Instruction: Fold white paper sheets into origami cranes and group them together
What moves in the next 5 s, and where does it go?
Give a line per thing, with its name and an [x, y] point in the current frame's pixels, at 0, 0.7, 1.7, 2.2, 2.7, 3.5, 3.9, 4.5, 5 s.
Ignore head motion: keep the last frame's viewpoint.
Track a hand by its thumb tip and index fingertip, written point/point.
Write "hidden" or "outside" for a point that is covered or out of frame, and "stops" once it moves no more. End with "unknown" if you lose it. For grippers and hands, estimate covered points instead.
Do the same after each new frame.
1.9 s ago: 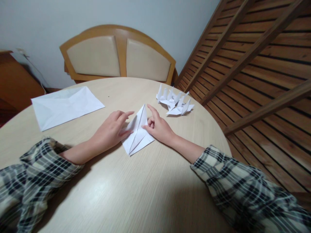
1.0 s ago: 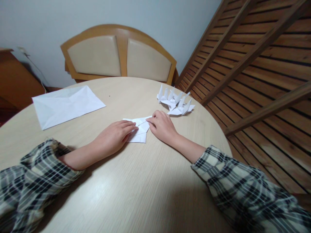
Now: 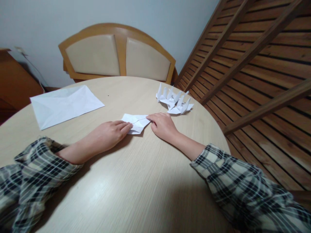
partly folded white origami paper: [136, 124] [135, 126] [136, 129] [136, 128] [139, 131] [137, 131] [140, 131] [140, 132] [138, 130]
left hand: [126, 132]/[131, 131] [125, 115]/[132, 122] [127, 130]/[131, 121] [133, 140]/[136, 127] [136, 149]/[139, 130] [120, 135]/[134, 131] [128, 134]/[135, 133] [127, 134]/[137, 136] [132, 134]/[132, 134]
right hand: [153, 123]/[146, 120] [147, 115]/[149, 116] [147, 130]/[140, 131] [147, 129]/[146, 129] [143, 127]/[146, 127] [142, 133]/[144, 128] [146, 128]/[142, 126] [146, 128]/[141, 126] [142, 131]/[140, 130]

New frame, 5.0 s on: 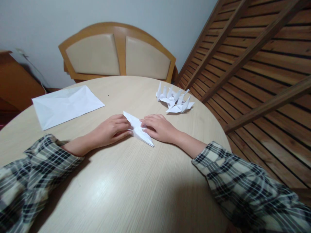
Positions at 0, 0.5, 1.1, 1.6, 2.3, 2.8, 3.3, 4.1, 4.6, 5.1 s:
left hand: [133, 133]/[133, 133] [132, 129]/[131, 128] [141, 146]/[131, 130] [141, 138]/[132, 130] [134, 139]/[128, 128] [133, 137]/[129, 127] [128, 142]/[129, 129] [125, 135]/[130, 130] [127, 127]/[127, 129] [129, 124]/[133, 125]
right hand: [143, 130]/[141, 129] [139, 135]/[137, 124] [140, 131]/[138, 125] [140, 125]/[142, 125] [145, 131]/[143, 127] [147, 133]/[142, 127] [148, 135]/[141, 126] [153, 129]/[142, 128] [145, 124]/[146, 129] [146, 121]/[152, 128]

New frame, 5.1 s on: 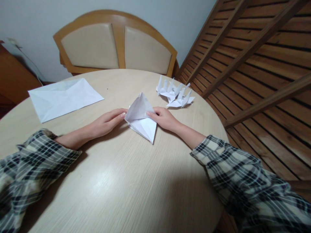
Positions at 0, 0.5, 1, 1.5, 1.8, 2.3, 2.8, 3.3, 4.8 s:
partly folded white origami paper: [142, 118] [141, 124] [140, 124] [139, 123] [139, 124] [137, 126] [135, 126] [134, 126] [134, 124]
left hand: [128, 115]/[133, 116] [131, 124]/[130, 125] [134, 124]/[130, 125] [132, 118]/[124, 126] [130, 119]/[126, 125] [131, 118]/[124, 124] [131, 118]/[124, 124] [131, 121]/[130, 111] [130, 117]/[132, 120]
right hand: [146, 113]/[152, 120] [143, 116]/[149, 123] [143, 118]/[143, 122] [144, 114]/[139, 116] [148, 119]/[140, 116] [146, 121]/[140, 121] [139, 120]/[142, 122] [137, 125]/[137, 117] [145, 119]/[141, 117]

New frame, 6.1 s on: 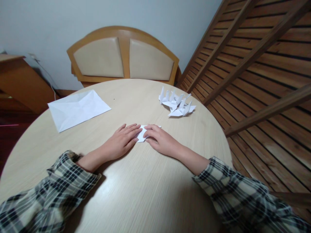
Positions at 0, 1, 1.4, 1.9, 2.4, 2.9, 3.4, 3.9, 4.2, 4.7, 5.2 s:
partly folded white origami paper: [141, 134] [141, 133] [142, 133] [142, 133] [142, 132] [142, 133] [143, 132] [144, 133] [145, 139] stops
left hand: [137, 139]/[142, 130] [140, 140]/[139, 132] [140, 139]/[137, 139] [136, 136]/[138, 133] [137, 139]/[141, 137] [138, 136]/[137, 131] [137, 140]/[140, 131] [136, 140]/[142, 133] [139, 142]/[146, 138] [142, 142]/[146, 137] [142, 142]/[143, 141]
right hand: [148, 139]/[143, 140] [146, 141]/[145, 138] [146, 140]/[145, 138] [147, 135]/[148, 135] [153, 135]/[146, 136] [150, 143]/[142, 149] [152, 136]/[144, 134] [148, 138]/[148, 137] [147, 141]/[149, 141] [149, 138]/[147, 139] [149, 142]/[147, 142]

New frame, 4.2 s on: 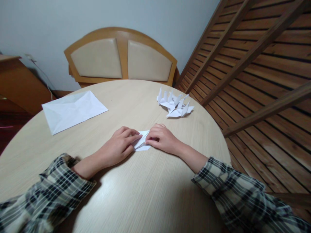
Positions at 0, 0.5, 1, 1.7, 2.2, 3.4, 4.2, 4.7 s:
partly folded white origami paper: [142, 140] [142, 141] [142, 141] [142, 141] [142, 141] [141, 141] [135, 139] [135, 142]
left hand: [136, 143]/[143, 140] [138, 143]/[143, 138] [138, 143]/[140, 142] [140, 141]/[136, 143] [138, 137]/[138, 139] [140, 138]/[136, 138] [138, 135]/[141, 136] [138, 137]/[137, 140]
right hand: [144, 142]/[146, 142] [146, 139]/[144, 141] [146, 144]/[144, 143] [144, 138]/[144, 139] [142, 135]/[142, 136] [142, 137]/[142, 136] [151, 137]/[136, 127] [145, 139]/[141, 139]

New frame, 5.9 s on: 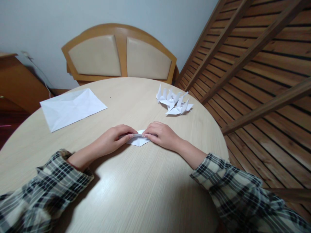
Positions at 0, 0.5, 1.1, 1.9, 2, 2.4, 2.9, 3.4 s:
left hand: [134, 136]/[137, 136] [130, 133]/[136, 130] [135, 143]/[138, 136] [134, 140]/[137, 136] [134, 139]/[137, 136] [133, 138]/[135, 135] [133, 139]/[137, 136] [135, 136]/[135, 138]
right hand: [143, 136]/[142, 137] [146, 130]/[139, 129] [148, 133]/[141, 134] [144, 140]/[140, 135] [144, 137]/[140, 135] [144, 137]/[140, 131] [142, 133]/[140, 134] [143, 136]/[141, 138]

